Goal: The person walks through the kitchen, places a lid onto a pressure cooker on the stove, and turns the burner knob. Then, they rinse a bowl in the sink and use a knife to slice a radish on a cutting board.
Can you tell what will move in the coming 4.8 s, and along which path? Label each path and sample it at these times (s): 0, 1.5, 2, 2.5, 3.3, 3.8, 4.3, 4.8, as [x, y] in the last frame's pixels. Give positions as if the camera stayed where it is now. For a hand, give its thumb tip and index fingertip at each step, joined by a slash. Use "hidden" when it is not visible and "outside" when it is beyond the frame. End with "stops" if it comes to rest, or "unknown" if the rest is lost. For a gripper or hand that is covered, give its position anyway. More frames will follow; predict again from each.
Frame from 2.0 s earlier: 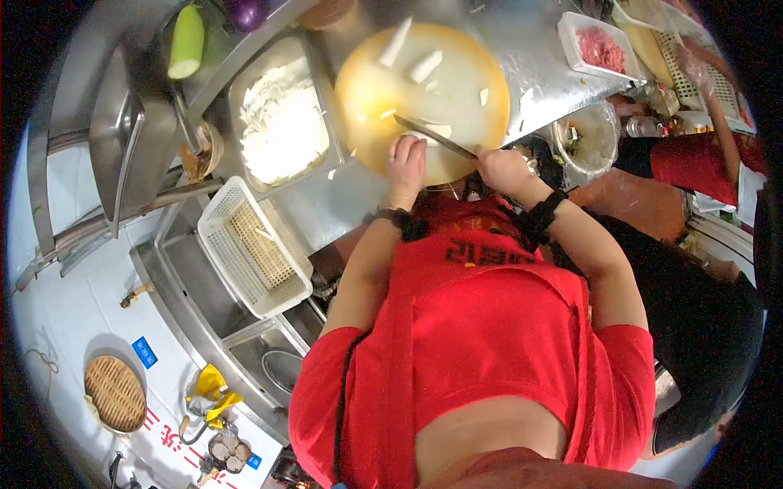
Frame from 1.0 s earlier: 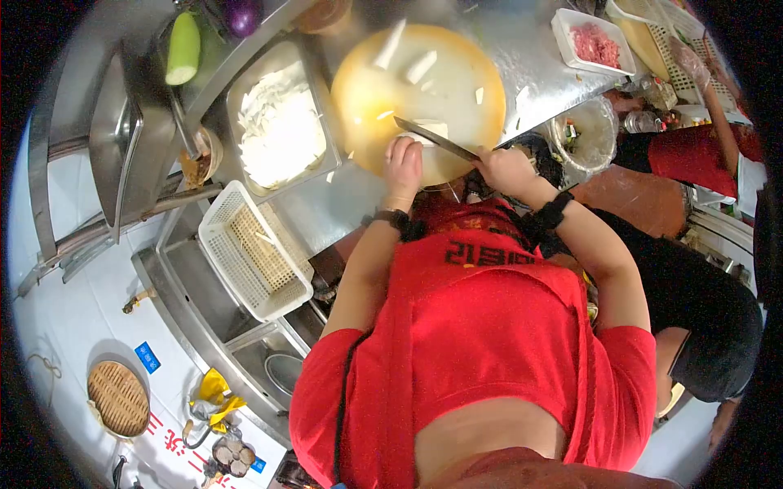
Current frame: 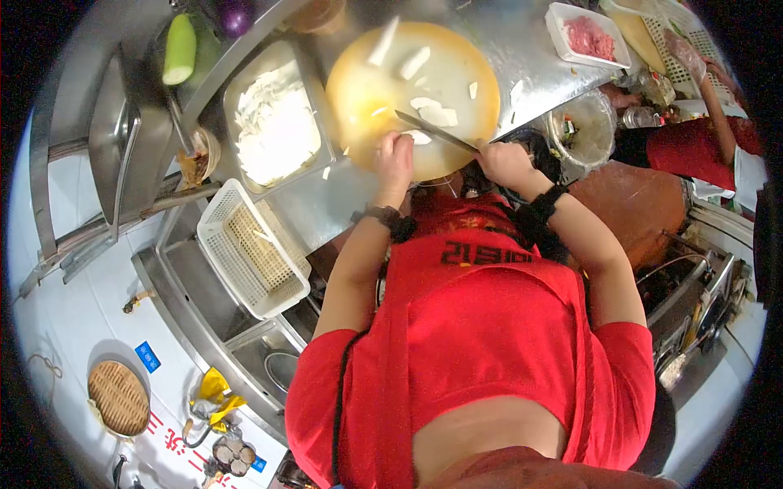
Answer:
steel cleaver: [436, 132] [424, 131] [420, 134] [438, 126] [423, 130] stops

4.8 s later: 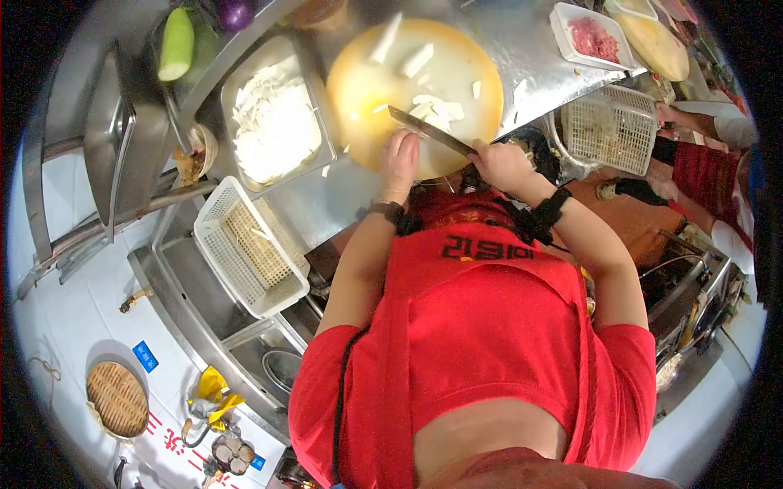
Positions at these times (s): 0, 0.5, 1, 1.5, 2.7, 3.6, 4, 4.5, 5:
steel cleaver: [431, 130] [432, 133] [423, 133] [489, 107] [332, 76] [482, 126] [454, 126] [445, 125] [439, 127]
white radish chunk: [417, 60] [417, 60] [417, 60] [417, 60] hidden [402, 99] [424, 131] stops
bunch of white radish slices: [436, 111] [436, 111] [436, 111] [434, 126] [255, 105] hidden hidden hidden hidden
left hand: [416, 141]/[415, 137] [416, 141]/[415, 138] [417, 141]/[415, 138] [436, 128]/[415, 109] [264, 87]/[245, 89] [415, 103]/[399, 89] [420, 140]/[414, 126] [422, 141]/[422, 135] [421, 141]/[422, 138]
right hand: [471, 159]/[482, 152] [477, 161]/[487, 155] [467, 160]/[475, 154] [548, 142]/[542, 124] [405, 72]/[387, 57] [524, 173]/[521, 158] [496, 158]/[501, 152] [488, 153]/[498, 148] [481, 156]/[490, 152]

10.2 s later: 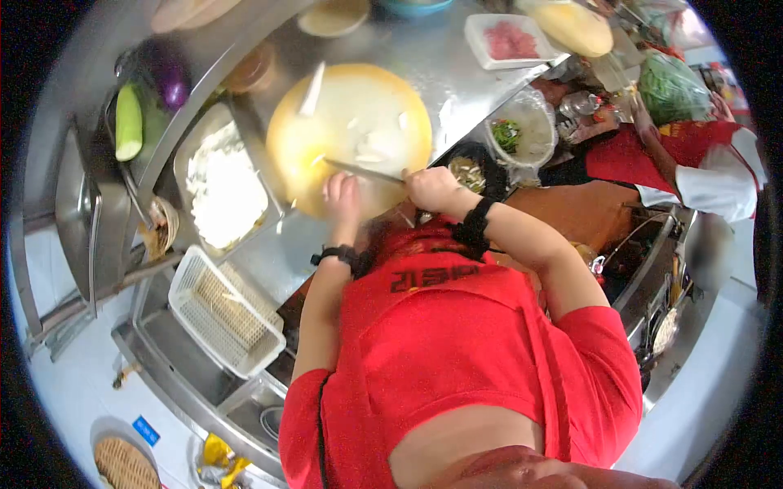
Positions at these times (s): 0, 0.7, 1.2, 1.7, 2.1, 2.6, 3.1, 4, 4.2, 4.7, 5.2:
steel cleaver: [365, 171] [379, 157] [371, 163] [362, 169] [361, 170] [357, 171] [355, 171] [352, 171] [360, 169] [361, 176] [352, 174]
right hand: [413, 187]/[415, 181] [423, 181]/[429, 176] [416, 186]/[423, 180] [408, 187]/[414, 181] [406, 185]/[412, 179] [404, 187]/[410, 183] [398, 187]/[407, 181] stops

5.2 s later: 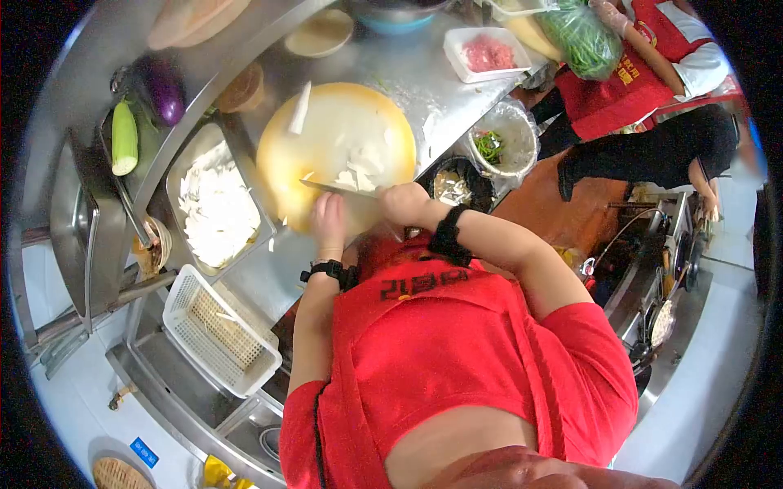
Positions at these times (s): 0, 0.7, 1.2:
steel cleaver: [340, 189] [438, 144] [382, 149]
bunch of white radish slices: [361, 170] [362, 156] [343, 153]
left hand: [340, 200]/[336, 198] [372, 167]/[345, 149] [355, 159]/[334, 145]
right hand: [387, 206]/[389, 198] [486, 154]/[474, 138] [424, 157]/[408, 143]

